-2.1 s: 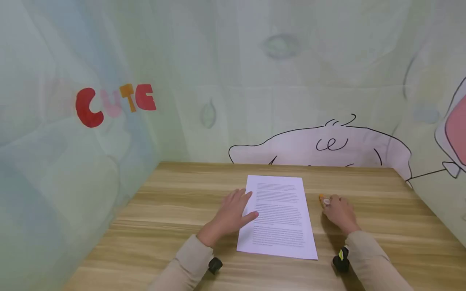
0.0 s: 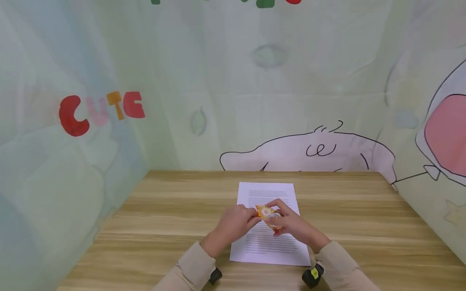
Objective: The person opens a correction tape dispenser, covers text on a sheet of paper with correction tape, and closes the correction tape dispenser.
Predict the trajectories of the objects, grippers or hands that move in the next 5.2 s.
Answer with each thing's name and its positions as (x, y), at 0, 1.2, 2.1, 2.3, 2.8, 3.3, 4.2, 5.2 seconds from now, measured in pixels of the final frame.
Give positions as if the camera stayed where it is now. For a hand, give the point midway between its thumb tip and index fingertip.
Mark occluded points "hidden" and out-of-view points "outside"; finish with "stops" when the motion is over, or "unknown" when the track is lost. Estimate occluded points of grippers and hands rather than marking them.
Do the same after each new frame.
orange correction tape dispenser: (267, 214) (271, 192) (265, 188) (265, 188) (265, 189) (267, 189) (274, 185) (278, 190)
left hand: (249, 218) (257, 224) unknown
right hand: (256, 212) (263, 189) (256, 188) (256, 188) (256, 188) (258, 188) (266, 183) (271, 188)

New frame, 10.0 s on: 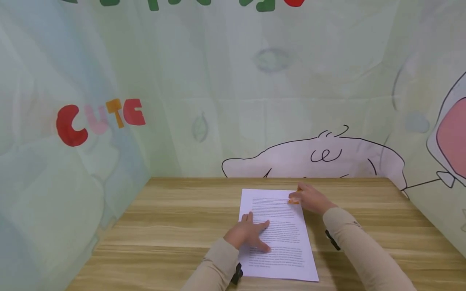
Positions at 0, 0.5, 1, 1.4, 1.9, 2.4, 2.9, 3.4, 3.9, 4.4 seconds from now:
orange correction tape dispenser: (294, 199) (301, 195) (306, 197) (295, 201) (281, 200) (280, 199) (268, 198) (261, 200) (257, 199) (257, 199)
right hand: (284, 197) (290, 194) (296, 193) (286, 197) (274, 198) (271, 197) (260, 197) (252, 197) stops

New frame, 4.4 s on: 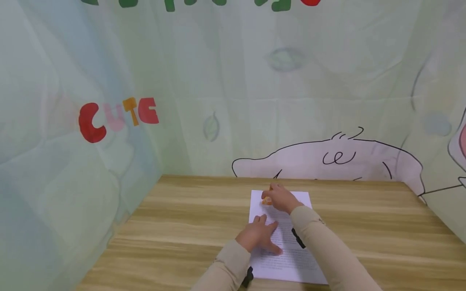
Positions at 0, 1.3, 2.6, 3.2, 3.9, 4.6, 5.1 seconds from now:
orange correction tape dispenser: (267, 200) (273, 201) (286, 198) (282, 200) stops
right hand: (258, 198) (264, 198) (277, 195) (274, 198) stops

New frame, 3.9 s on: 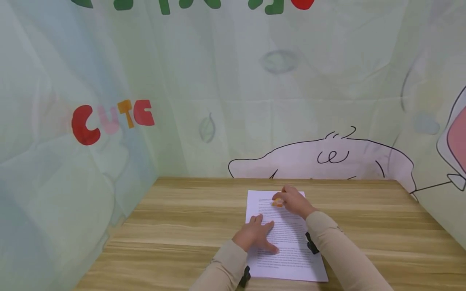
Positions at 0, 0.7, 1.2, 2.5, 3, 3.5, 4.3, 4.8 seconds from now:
orange correction tape dispenser: (278, 201) (278, 202) (278, 202) (291, 199) (291, 201) (296, 204) (292, 205) (292, 205)
left hand: (266, 234) (267, 234) (267, 234) (266, 235) (266, 234) (278, 240) stops
right hand: (269, 199) (269, 201) (269, 201) (283, 198) (282, 198) (287, 201) (283, 202) (282, 202)

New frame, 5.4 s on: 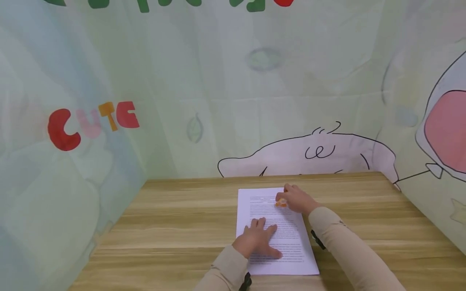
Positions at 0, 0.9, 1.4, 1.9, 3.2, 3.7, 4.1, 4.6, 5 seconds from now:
orange correction tape dispenser: (281, 202) (290, 202) (295, 201) (298, 196) (270, 199) (259, 204) (255, 204) stops
right hand: (274, 200) (281, 200) (284, 201) (288, 195) (262, 197) (250, 201) (247, 201) stops

